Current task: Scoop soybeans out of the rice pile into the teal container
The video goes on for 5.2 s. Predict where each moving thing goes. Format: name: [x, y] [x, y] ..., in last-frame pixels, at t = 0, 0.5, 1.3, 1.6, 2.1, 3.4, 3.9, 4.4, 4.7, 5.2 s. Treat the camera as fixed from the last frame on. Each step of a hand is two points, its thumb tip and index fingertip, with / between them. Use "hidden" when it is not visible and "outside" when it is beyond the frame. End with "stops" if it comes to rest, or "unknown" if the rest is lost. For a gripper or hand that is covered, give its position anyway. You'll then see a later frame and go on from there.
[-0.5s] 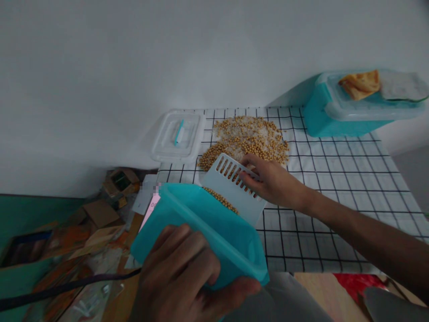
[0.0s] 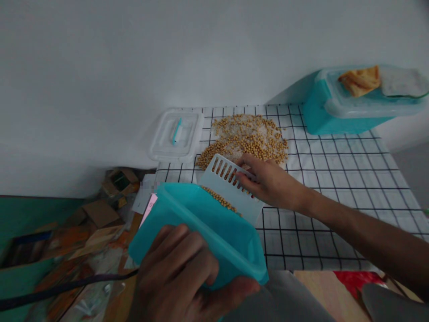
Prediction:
open teal plastic container: hidden hidden [200, 237] [198, 238] [197, 241] [194, 244] [193, 245] [194, 243] [199, 237] [202, 232]
white slotted plastic scraper: [232, 187] [204, 190] [255, 170] [270, 164] [276, 191] [264, 201] [260, 203] [260, 205] [259, 203] [256, 206]
right hand: [240, 177]/[236, 172] [228, 206]/[222, 202] [271, 168]/[269, 154] [291, 165]/[291, 148] [295, 197]/[290, 182] [279, 206]/[272, 193] [277, 209]/[271, 197] [277, 209]/[271, 198] [274, 208]/[267, 195] [271, 210]/[264, 198]

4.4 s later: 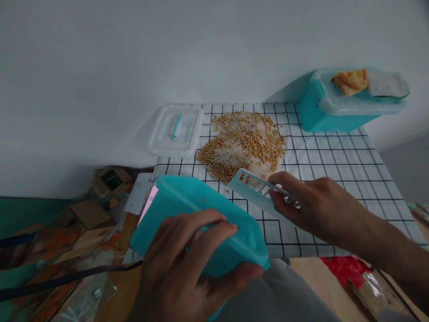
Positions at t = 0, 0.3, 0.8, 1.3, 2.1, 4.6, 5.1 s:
open teal plastic container: [200, 227] [205, 221] [208, 218] [208, 220] [203, 226] hidden hidden
white slotted plastic scraper: [261, 194] [259, 193] [257, 195] [269, 187] [329, 141] [235, 167] [242, 165]
left hand: [249, 261]/[234, 233] [250, 254]/[236, 228] [245, 254]/[234, 225] [248, 250]/[235, 224] [247, 248]/[237, 224] unknown
right hand: [278, 198]/[271, 187] [275, 197]/[268, 185] [271, 198]/[265, 188] [280, 190]/[274, 179] [361, 144]/[365, 127] [243, 159]/[238, 150] [253, 163]/[249, 153]

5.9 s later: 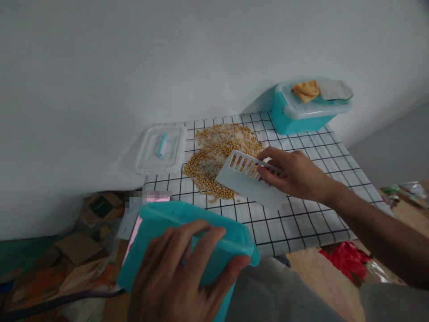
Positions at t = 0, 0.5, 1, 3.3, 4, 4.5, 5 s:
open teal plastic container: [189, 249] [194, 226] [195, 223] hidden [198, 221] [197, 224] [196, 226]
white slotted plastic scraper: [251, 179] [240, 175] [238, 177] [225, 188] [207, 189] [240, 157] [217, 164]
left hand: [234, 256]/[224, 233] [236, 241]/[225, 222] [236, 240]/[225, 220] unknown
right hand: [261, 173]/[259, 166] [250, 172]/[247, 164] [247, 174]/[244, 167] [232, 185]/[229, 179] [221, 195]/[217, 192] [250, 151]/[247, 143] [225, 157]/[221, 149]

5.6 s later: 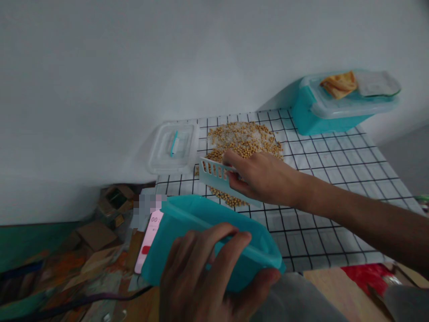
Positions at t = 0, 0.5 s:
white slotted plastic scraper: [225, 180] [213, 176]
right hand: [231, 175]/[228, 166] [221, 176]/[217, 166]

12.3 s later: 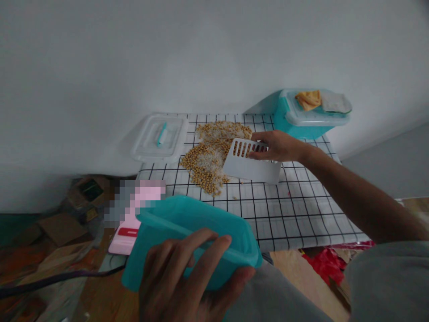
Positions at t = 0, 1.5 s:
open teal plastic container: [193, 243] [181, 272]
white slotted plastic scraper: [252, 161] [263, 175]
left hand: [235, 259]/[228, 242] [227, 290]/[221, 269]
right hand: [251, 157]/[251, 150] [265, 170]/[269, 164]

